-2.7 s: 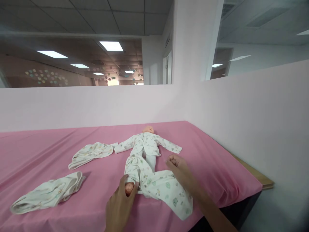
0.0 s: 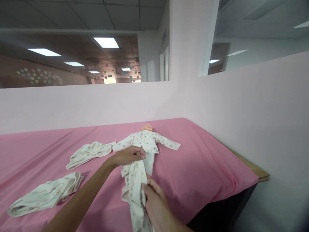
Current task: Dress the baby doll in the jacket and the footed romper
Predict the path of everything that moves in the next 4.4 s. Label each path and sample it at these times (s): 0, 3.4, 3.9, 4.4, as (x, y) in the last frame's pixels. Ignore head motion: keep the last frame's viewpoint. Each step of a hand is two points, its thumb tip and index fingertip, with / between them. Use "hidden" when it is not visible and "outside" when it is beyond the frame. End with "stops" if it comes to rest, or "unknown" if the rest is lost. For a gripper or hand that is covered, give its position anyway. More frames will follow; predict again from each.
white printed baby romper pants: (137, 187) (139, 180) (140, 180) (145, 178)
right hand: (143, 182)/(142, 185) (159, 197)/(150, 176) (150, 176)/(147, 172) unknown

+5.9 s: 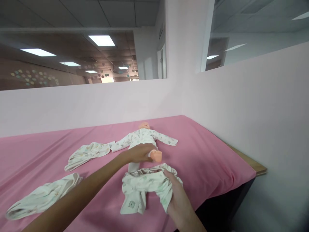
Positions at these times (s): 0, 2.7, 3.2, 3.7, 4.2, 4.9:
white printed baby romper pants: (149, 183) (141, 178) (139, 173) (137, 177) (137, 175) (138, 172)
left hand: (153, 158)/(155, 154) (124, 201)/(136, 171) (132, 170)/(136, 168) (132, 189)/(135, 169) (136, 188)/(132, 160) (134, 178)/(133, 165)
right hand: (163, 170)/(162, 168) (156, 178)/(152, 176) (136, 188)/(136, 166) (136, 188)/(135, 170) (146, 180)/(136, 167) (145, 174)/(139, 168)

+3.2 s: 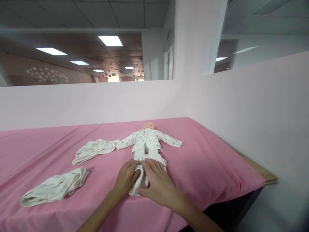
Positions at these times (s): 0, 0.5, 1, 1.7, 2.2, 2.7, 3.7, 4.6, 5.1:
white printed baby romper pants: (144, 173) (142, 176) (142, 175) (143, 171) (144, 170) (149, 164) stops
left hand: (137, 169)/(141, 167) (137, 188)/(140, 169) (141, 187)/(138, 159) (139, 177)/(138, 164) (134, 182)/(139, 162) (132, 152)/(130, 153) (138, 140)/(137, 138) (138, 144)/(136, 147) (137, 142)/(136, 146)
right hand: (142, 187)/(141, 165) (141, 187)/(140, 169) (150, 180)/(141, 166) (149, 174)/(144, 168) (148, 172)/(147, 159) (158, 150)/(160, 149) (152, 143)/(152, 141) (146, 139)/(147, 139) (151, 140)/(153, 142)

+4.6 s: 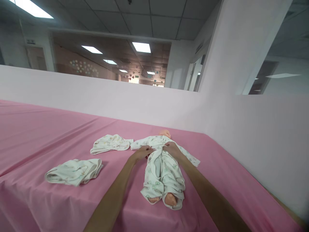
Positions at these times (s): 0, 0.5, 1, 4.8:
right hand: (163, 148)/(164, 148) (170, 151)/(171, 154) (173, 154)/(179, 160) (176, 151)/(174, 153)

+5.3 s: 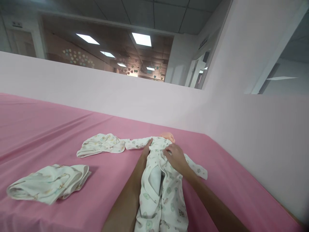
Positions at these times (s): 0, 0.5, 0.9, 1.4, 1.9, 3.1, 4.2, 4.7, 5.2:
baby doll in white printed jacket: hidden hidden (160, 154) (164, 153) (168, 156) (164, 154) (167, 155) (168, 155) (171, 159)
right hand: (164, 150)/(164, 153) (157, 145)/(156, 149) (158, 141)/(158, 145) (183, 155)/(182, 154) (187, 157)/(187, 163) (179, 154)/(177, 154) (175, 149)/(174, 148) (189, 149)/(185, 149) (185, 167)/(182, 167)

